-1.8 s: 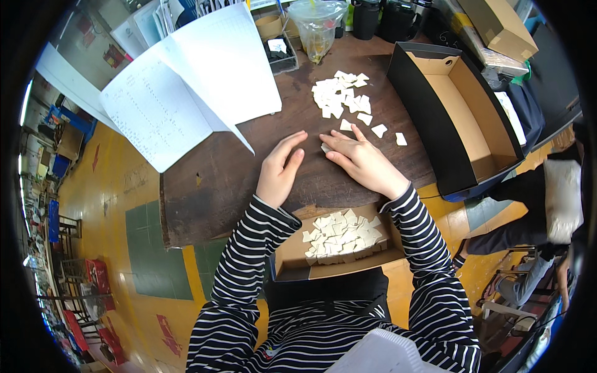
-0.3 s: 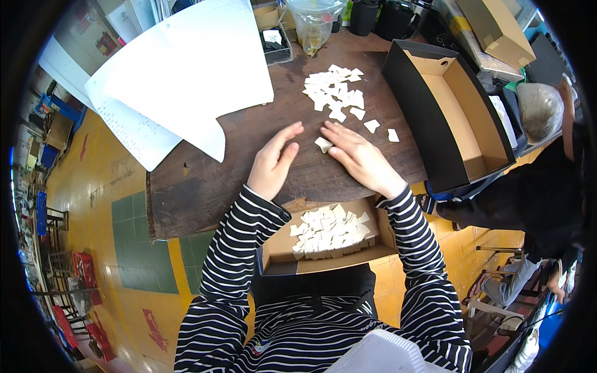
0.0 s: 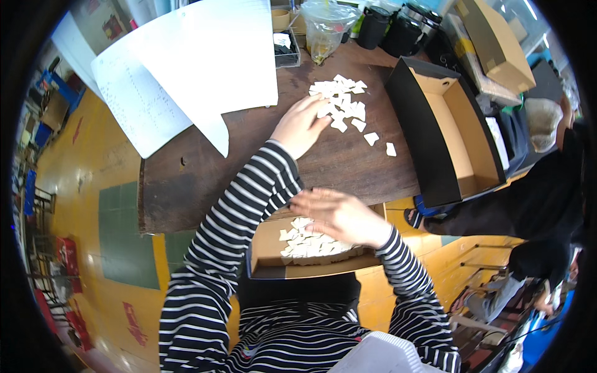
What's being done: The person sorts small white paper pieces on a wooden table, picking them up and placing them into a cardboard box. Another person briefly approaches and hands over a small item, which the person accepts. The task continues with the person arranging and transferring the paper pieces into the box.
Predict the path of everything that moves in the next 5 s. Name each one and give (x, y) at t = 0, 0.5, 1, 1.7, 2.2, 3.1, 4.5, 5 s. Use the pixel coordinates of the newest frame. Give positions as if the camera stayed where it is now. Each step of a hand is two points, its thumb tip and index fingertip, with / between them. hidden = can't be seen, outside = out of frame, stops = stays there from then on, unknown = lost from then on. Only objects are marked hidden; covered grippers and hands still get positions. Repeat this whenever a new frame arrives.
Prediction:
white paper piece: hidden (328, 170) (325, 195) hidden hidden hidden hidden hidden
white paper piece: hidden hidden hidden hidden hidden (315, 172) (314, 155) hidden
left hand: (328, 118)/(327, 98) (322, 183)/(333, 156) (299, 156)/(299, 134) (290, 134)/(291, 120) (327, 127)/(326, 109) (323, 131)/(323, 112) (302, 110)/(320, 87) (302, 138)/(333, 121)
right hand: (308, 231)/(293, 208) (353, 156)/(344, 142) (330, 210)/(323, 183) (289, 195)/(281, 160) (343, 254)/(322, 225) (337, 256)/(318, 237) (314, 158)/(304, 144) (351, 187)/(336, 178)

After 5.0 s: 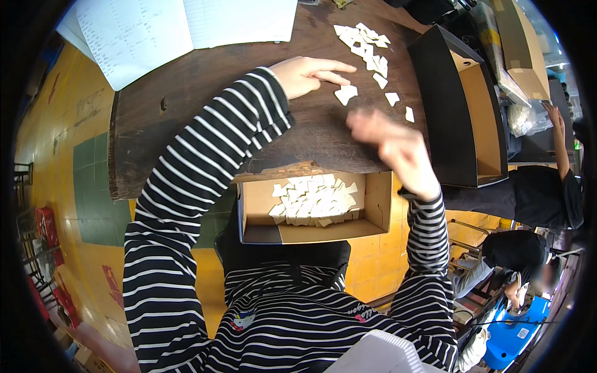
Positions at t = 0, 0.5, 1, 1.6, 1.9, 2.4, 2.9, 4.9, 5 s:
white paper piece: (392, 98) (392, 98) (392, 98) (392, 98) (392, 98) (392, 98) (392, 98) (324, 136) hidden
white paper piece: hidden hidden hidden (326, 93) (326, 103) (323, 117) (323, 159) hidden hidden
left hand: (313, 84)/(352, 70) (316, 63)/(329, 46) (344, 68)/(346, 50) (300, 105)/(310, 96) (301, 105)/(305, 98) (301, 110)/(309, 98) (298, 108)/(313, 97) (298, 104)/(321, 75) (296, 102)/(320, 74)
right hand: (375, 149)/(355, 136) (336, 191)/(321, 168) (372, 186)/(357, 167) (334, 121)/(327, 102) (332, 108)/(326, 81) (332, 135)/(321, 111) (336, 188)/(321, 162) (336, 152)/(322, 121) (322, 186)/(304, 153)

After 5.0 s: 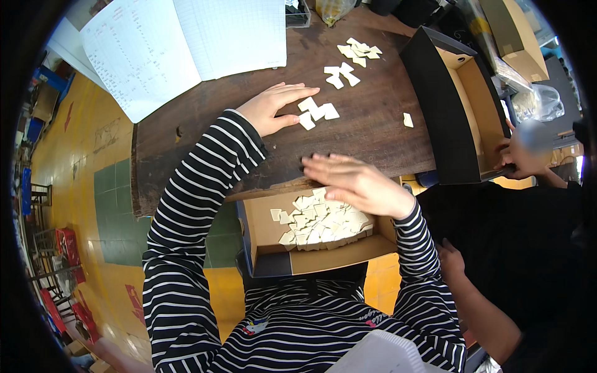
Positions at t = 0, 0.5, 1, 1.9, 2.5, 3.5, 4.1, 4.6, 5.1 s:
left hand: (298, 122)/(316, 92) (298, 122)/(304, 109) (280, 106)/(295, 97) (312, 87)/(323, 68) (294, 82)/(316, 65) (286, 78)/(304, 57) (335, 68)/(340, 48) (337, 66)/(347, 48) (336, 68)/(343, 58)
right hand: (325, 201)/(307, 170) (330, 127)/(319, 105) (324, 213)/(306, 188) (332, 193)/(311, 164) (323, 116)/(319, 98) (326, 175)/(320, 148) (355, 98)/(370, 74) (352, 101)/(349, 80) (332, 235)/(310, 212)

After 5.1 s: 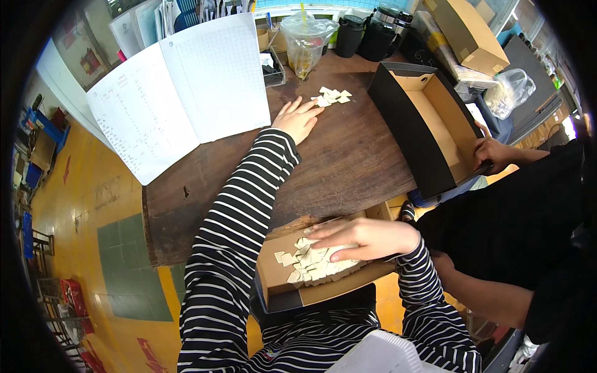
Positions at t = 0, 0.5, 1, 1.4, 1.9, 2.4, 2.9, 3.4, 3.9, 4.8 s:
white paper piece: hidden hidden hidden hidden hidden hidden hidden (336, 117) (344, 136) hidden
left hand: (314, 119)/(319, 109) (294, 103)/(298, 92) (296, 115)/(303, 91) (290, 112)/(297, 92) (293, 111)/(298, 95) (294, 112)/(300, 97) (295, 112)/(301, 97) (295, 113)/(303, 98) (297, 113)/(304, 98) (289, 104)/(291, 93)
right hand: (333, 264)/(311, 248) (309, 122)/(310, 108) (325, 96)/(321, 97) (309, 180)/(299, 171) (339, 105)/(345, 83) (338, 149)/(337, 141) (342, 163)/(338, 147) (341, 114)/(339, 110) (347, 140)/(342, 130) (298, 123)/(305, 100)

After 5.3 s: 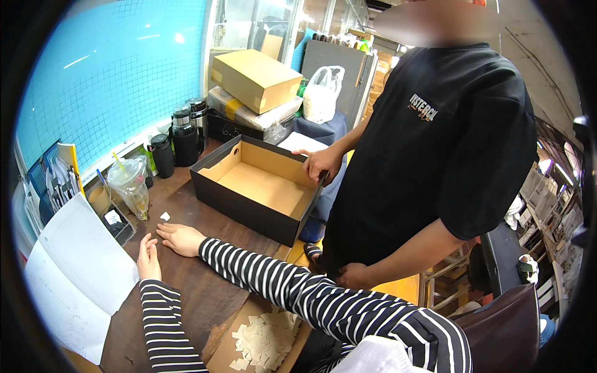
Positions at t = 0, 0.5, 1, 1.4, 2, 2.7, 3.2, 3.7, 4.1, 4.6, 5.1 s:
left hand: (151, 244)/(148, 234) (152, 244)/(150, 234) (153, 245)/(150, 236) (153, 245)/(150, 236) (153, 246)/(151, 237) (154, 250)/(150, 238) (158, 258)/(155, 245) (156, 258)/(154, 246) unknown
right hand: (162, 245)/(157, 231) (212, 300)/(196, 284) (282, 356)/(249, 336) (280, 358)/(249, 337) (278, 360)/(255, 342) (142, 245)/(124, 211) (158, 230)/(155, 219) (156, 232)/(154, 222) (160, 230)/(155, 223) (160, 230)/(153, 227) (153, 234)/(150, 234)

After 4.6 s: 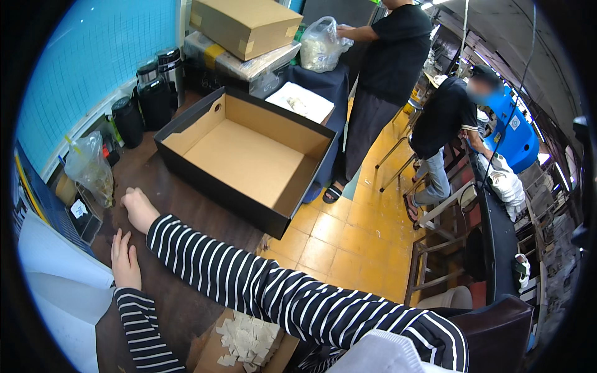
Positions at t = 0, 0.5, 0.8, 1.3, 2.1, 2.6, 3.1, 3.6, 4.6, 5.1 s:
left hand: (129, 248)/(126, 234) (129, 247)/(125, 233) (129, 247)/(126, 234) (130, 248)/(125, 234) (129, 247)/(125, 234) (140, 242)/(134, 232) unknown
right hand: (132, 210)/(125, 208) (124, 218)/(121, 218) (126, 217)/(123, 218) (124, 219)/(122, 220) (122, 221)/(121, 220) (127, 221)/(125, 216) (129, 219)/(128, 215) (127, 224)/(125, 219) stops

